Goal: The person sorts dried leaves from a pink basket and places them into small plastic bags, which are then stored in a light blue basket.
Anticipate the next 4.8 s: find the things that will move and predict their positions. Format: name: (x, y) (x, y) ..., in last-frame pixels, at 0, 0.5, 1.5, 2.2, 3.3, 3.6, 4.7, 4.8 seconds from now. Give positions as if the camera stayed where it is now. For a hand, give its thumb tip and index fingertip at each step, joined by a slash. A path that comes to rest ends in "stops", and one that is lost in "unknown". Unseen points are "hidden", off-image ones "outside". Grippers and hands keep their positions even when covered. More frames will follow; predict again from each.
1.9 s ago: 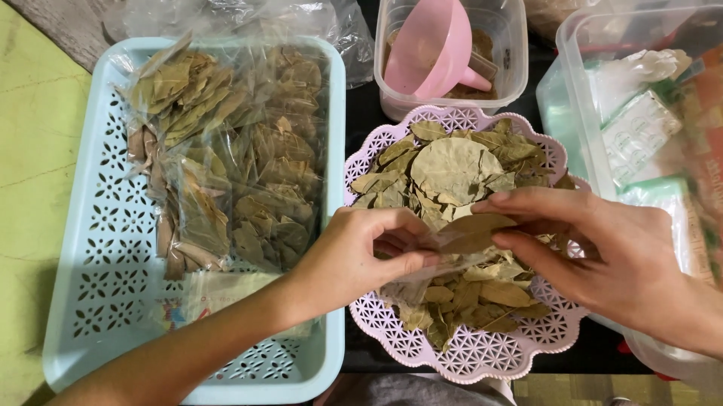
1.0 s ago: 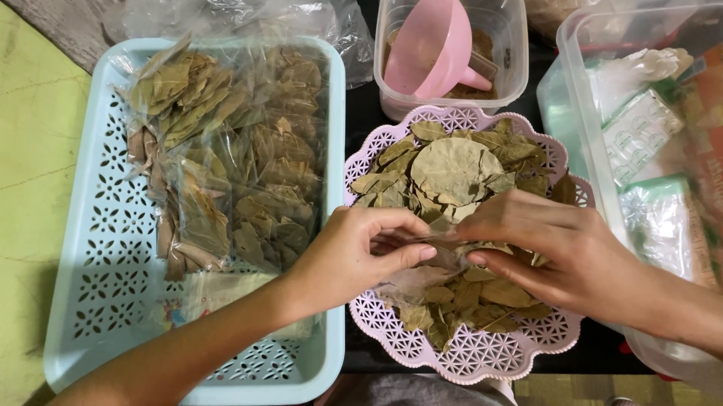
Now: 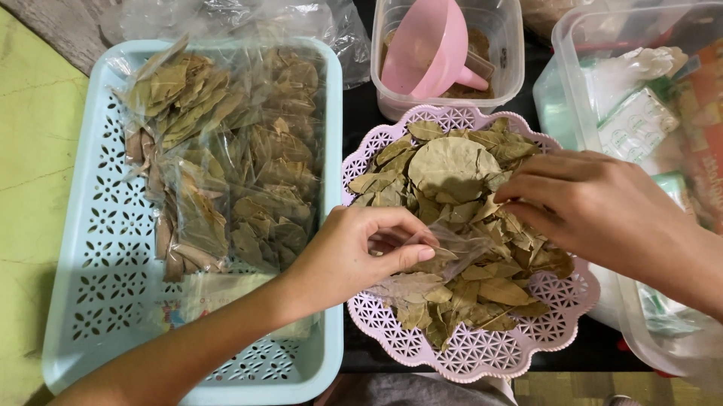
narrow dried leaf: hidden (489, 204) (500, 213) (474, 235) hidden hidden hidden hidden
right hand: (511, 212)/(502, 196) (531, 216)/(511, 193) (528, 213)/(523, 180) (507, 231)/(501, 215) (479, 261)/(457, 240) (519, 197)/(490, 182) (516, 200)/(503, 171) (519, 197)/(506, 171)

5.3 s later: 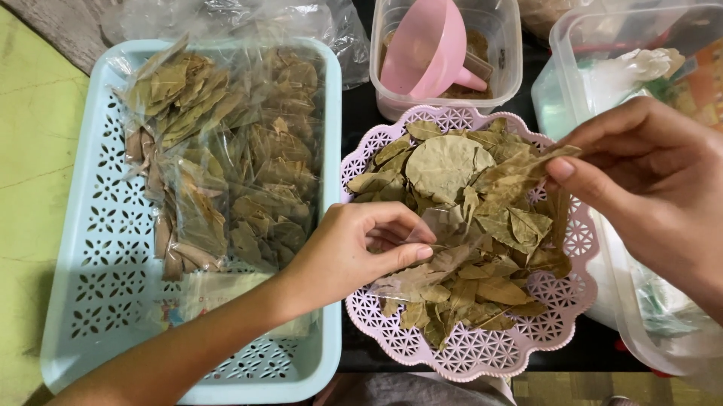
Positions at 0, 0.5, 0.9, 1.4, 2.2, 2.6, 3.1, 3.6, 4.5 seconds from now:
olive dried leaf: (526, 171) (479, 212) (449, 235) hidden hidden hidden hidden hidden hidden
right hand: (548, 166)/(566, 151) (513, 211)/(523, 190) (480, 237)/(465, 216) (477, 238)/(450, 207) (466, 263)/(448, 237) (472, 261)/(439, 239) (484, 246)/(453, 224) (506, 263)/(496, 197) (532, 189)/(531, 131)

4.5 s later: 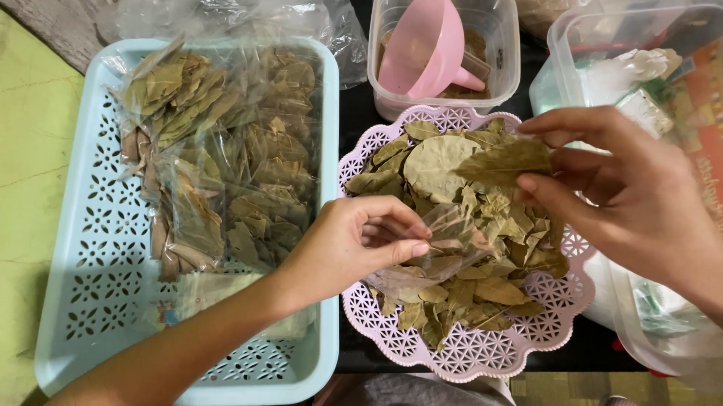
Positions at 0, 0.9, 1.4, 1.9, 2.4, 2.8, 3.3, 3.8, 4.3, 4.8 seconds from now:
small clear plastic bag of leaves: (429, 254) (428, 254) (426, 257) (422, 259) (420, 263) (419, 263) (416, 266) (414, 264) (438, 243) (442, 238)
broad dark green dried leaf: (505, 162) (528, 185) (490, 207) (458, 221) (451, 221) (452, 219) (441, 230) (434, 235) hidden hidden
left hand: (426, 253)/(429, 237) (425, 255)/(427, 237) (425, 254)/(429, 238) (424, 254)/(428, 234) (423, 252)/(425, 234) (419, 252)/(427, 228) (418, 250)/(424, 231) (421, 248)/(426, 222) (424, 262)/(430, 240) (428, 268)/(428, 245)
right hand: (530, 189)/(529, 131) (552, 180)/(579, 151) (512, 226)/(508, 187) (494, 238)/(506, 207) (496, 227)/(497, 208) (494, 224)/(502, 214) (472, 242)/(475, 231) (460, 252)/(450, 222) (487, 229)/(465, 212) (485, 226)/(465, 206)

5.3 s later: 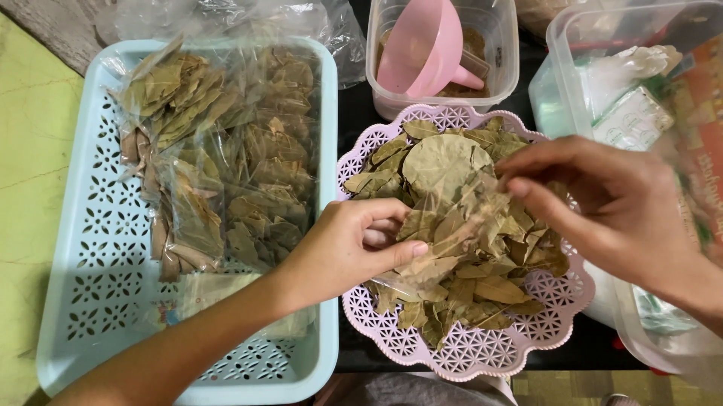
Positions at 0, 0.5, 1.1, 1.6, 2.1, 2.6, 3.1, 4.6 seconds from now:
yellow-brown dried leaf: hidden hidden hidden (524, 133) (516, 195) (453, 237) hidden hidden
left hand: (424, 252)/(415, 247) (424, 257)/(429, 237) (426, 260)/(431, 241) (426, 260)/(425, 246) (424, 260)/(427, 248) (427, 266)/(431, 256) (423, 261)/(430, 251) (418, 246)/(423, 230)
right hand: (517, 189)/(505, 171) (516, 205)/(511, 193) (525, 196)/(520, 180) (552, 164)/(568, 115) (561, 192)/(532, 194) (492, 239)/(480, 226) (488, 219)/(465, 214) (492, 220)/(495, 220)

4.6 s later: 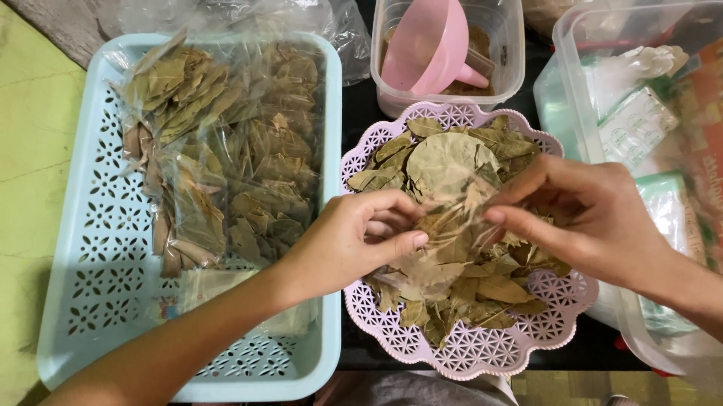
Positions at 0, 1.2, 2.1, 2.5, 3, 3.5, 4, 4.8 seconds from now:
small clear plastic bag of leaves: (443, 239) (220, 130) (158, 126) (156, 134) stops
small clear plastic bag: hidden hidden hidden hidden (260, 308) (253, 296) (402, 280) (432, 277)
left hand: (422, 244)/(427, 229) (206, 124)/(221, 95) (128, 112)/(130, 96) (278, 272)/(279, 280) (293, 289)/(297, 275) (307, 290)/(301, 291) (394, 234)/(389, 235) (442, 284)/(448, 266)
right hand: (497, 218)/(499, 219) (468, 237)/(455, 236) (467, 248)/(453, 243) (466, 247)/(451, 243) (465, 255)/(451, 254) (467, 257)/(451, 254) (468, 294)/(420, 267) (472, 248)/(453, 194)

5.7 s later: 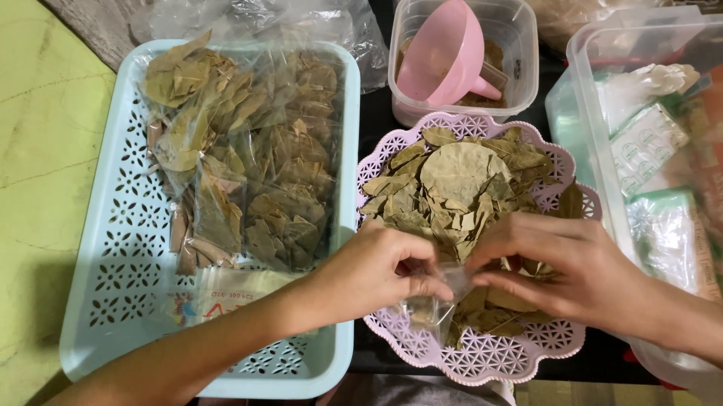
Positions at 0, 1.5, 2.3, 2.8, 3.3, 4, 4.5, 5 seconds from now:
small clear plastic bag: (438, 298) (446, 287) (462, 295) (459, 287) (454, 272) stops
large round pale dried leaf: (464, 173) (464, 173) (464, 173) (445, 195) hidden hidden hidden hidden
left hand: (450, 296)/(436, 293) (456, 297)/(427, 286) (451, 306)/(444, 292) (453, 298)/(439, 287) (443, 280)/(442, 271) stops
right hand: (478, 290)/(470, 269) (485, 293)/(473, 269) (504, 293)/(489, 301) (489, 224)/(471, 200) (500, 209)/(475, 195) (480, 216)/(468, 178) (490, 210)/(482, 182) (502, 197)/(499, 170)

